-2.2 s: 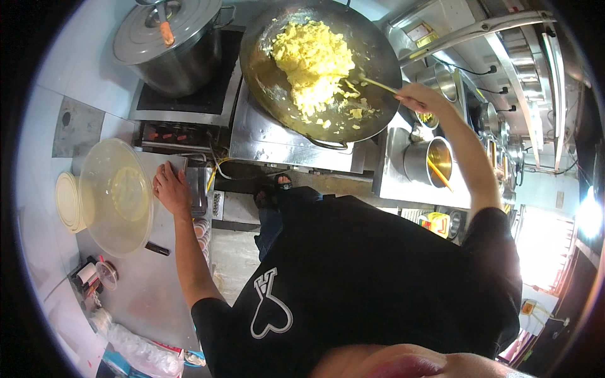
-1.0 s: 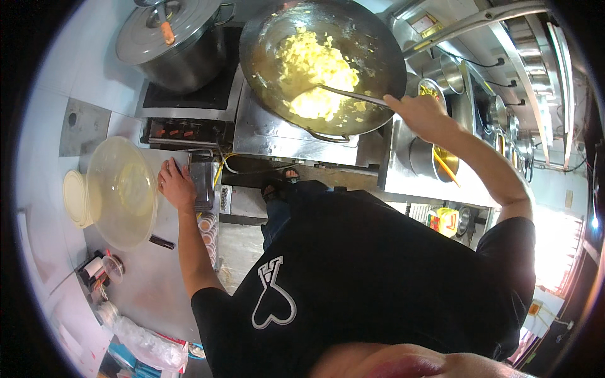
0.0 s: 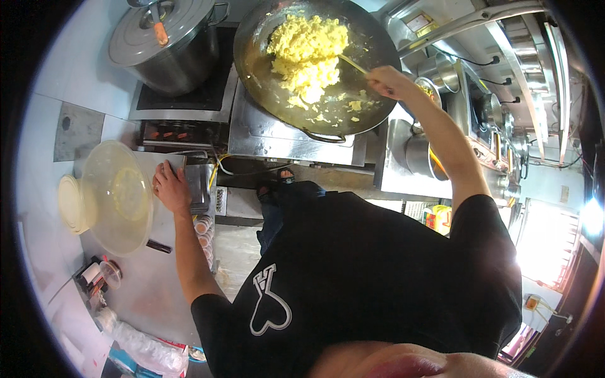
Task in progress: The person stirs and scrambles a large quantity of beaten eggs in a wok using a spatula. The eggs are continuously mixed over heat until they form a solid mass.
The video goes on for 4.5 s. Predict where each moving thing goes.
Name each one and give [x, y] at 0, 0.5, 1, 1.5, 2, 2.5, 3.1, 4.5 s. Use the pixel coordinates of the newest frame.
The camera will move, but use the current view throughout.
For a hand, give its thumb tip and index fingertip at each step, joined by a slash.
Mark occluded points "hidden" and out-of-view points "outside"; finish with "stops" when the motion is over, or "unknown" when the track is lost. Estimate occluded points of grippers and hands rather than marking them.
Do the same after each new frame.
long metal spatula: [348, 60] [387, 68] [303, 56] [365, 115] [386, 93] [403, 78] [356, 69] [324, 66]
right hand: [374, 82]/[377, 87] [407, 82]/[415, 90] [353, 77]/[345, 65] [411, 137]/[404, 128] [431, 102]/[426, 96] [430, 86]/[436, 92] [400, 95]/[401, 88] [352, 94]/[355, 95]

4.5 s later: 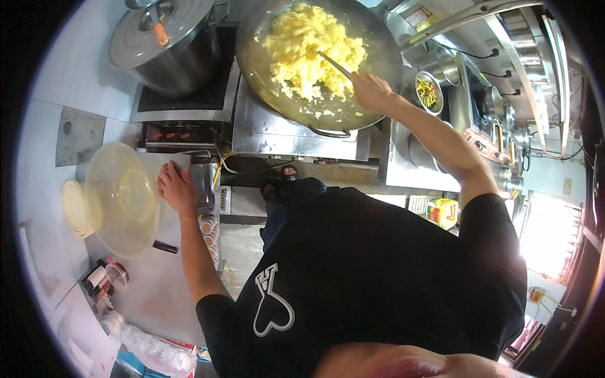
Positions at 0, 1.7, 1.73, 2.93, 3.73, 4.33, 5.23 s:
long metal spatula: [331, 62] [341, 77] [345, 76] [337, 54] [312, 45] [382, 108] [386, 75]
right hand: [359, 90]/[362, 91] [399, 102]/[383, 87] [411, 103]/[393, 87] [361, 76]/[368, 80] [361, 59]/[355, 57] [435, 126]/[427, 114] [436, 89]/[429, 83]

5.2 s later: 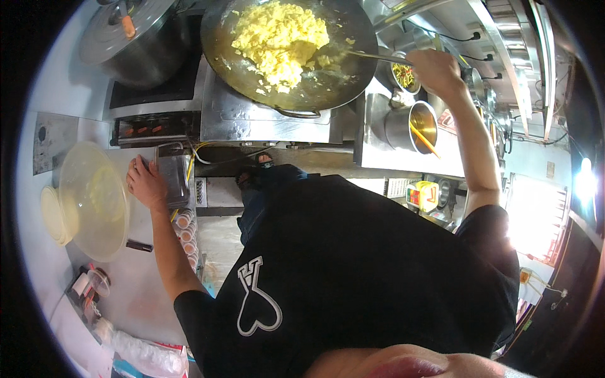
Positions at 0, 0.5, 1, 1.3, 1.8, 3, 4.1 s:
long metal spatula: [361, 54] [376, 24] outside [326, 68] [304, 70] [321, 39] [322, 35]
right hand: [415, 68]/[408, 62] [402, 49]/[404, 51] [333, 14]/[337, 16] [379, 76]/[367, 62] [363, 96]/[356, 84] [343, 64]/[347, 66] [353, 54]/[337, 59]

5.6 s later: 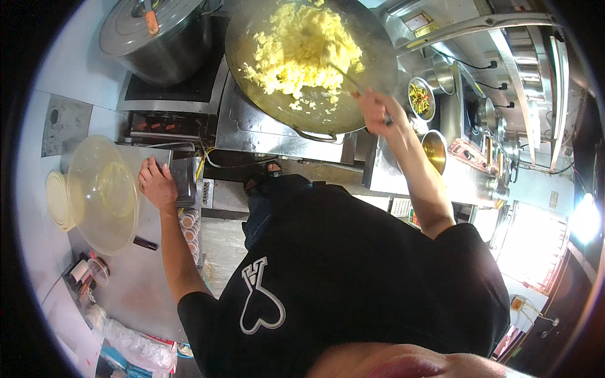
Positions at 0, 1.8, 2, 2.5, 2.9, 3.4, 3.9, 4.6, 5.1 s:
long metal spatula: [340, 72] [322, 56] [337, 74] [330, 55] [385, 80] [293, 38] [397, 76] [355, 68] [353, 76]
right hand: [364, 91]/[354, 94] [342, 87]/[345, 85] [370, 104]/[371, 100] [351, 77]/[359, 80] [403, 94]/[412, 102] [348, 64]/[345, 54] [434, 67]/[438, 66] [387, 61]/[396, 62] [388, 71]/[400, 74]

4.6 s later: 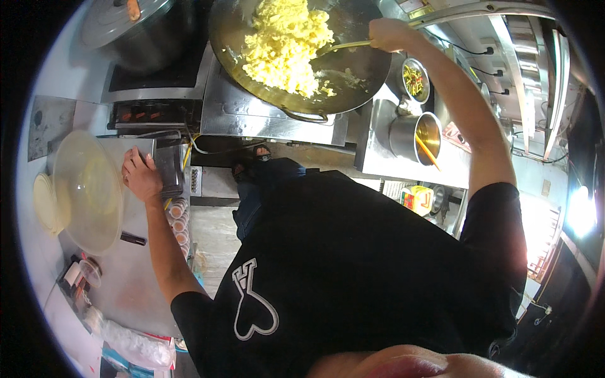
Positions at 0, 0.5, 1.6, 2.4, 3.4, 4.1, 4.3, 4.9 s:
long metal spatula: [342, 45] [341, 53] [336, 60] [360, 77] [356, 72] [345, 55] [374, 66] [314, 92]
right hand: [376, 38]/[385, 39] [377, 47]/[390, 51] [383, 56]/[384, 51] [397, 63]/[398, 59] [393, 84]/[401, 87] [364, 73]/[362, 80] [394, 86]/[391, 95] [343, 93]/[344, 99]

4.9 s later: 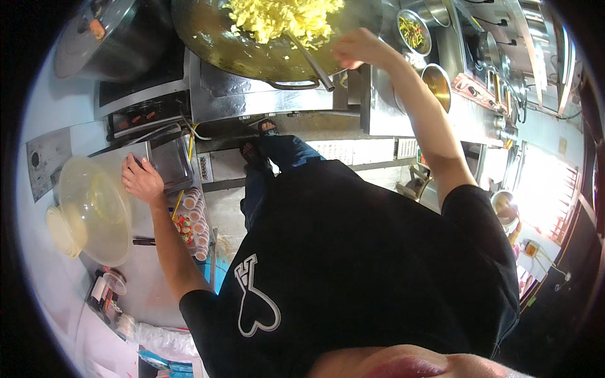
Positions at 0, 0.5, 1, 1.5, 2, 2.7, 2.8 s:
long metal spatula: [306, 56] [306, 56] [306, 56] [304, 49] [291, 12] [329, 17] [317, 10]
right hand: [340, 54]/[343, 60] [340, 83]/[342, 77] [371, 69]/[369, 64] [321, 75]/[327, 72] [303, 28]/[306, 33] [361, 28]/[367, 37] [347, 23]/[354, 32]

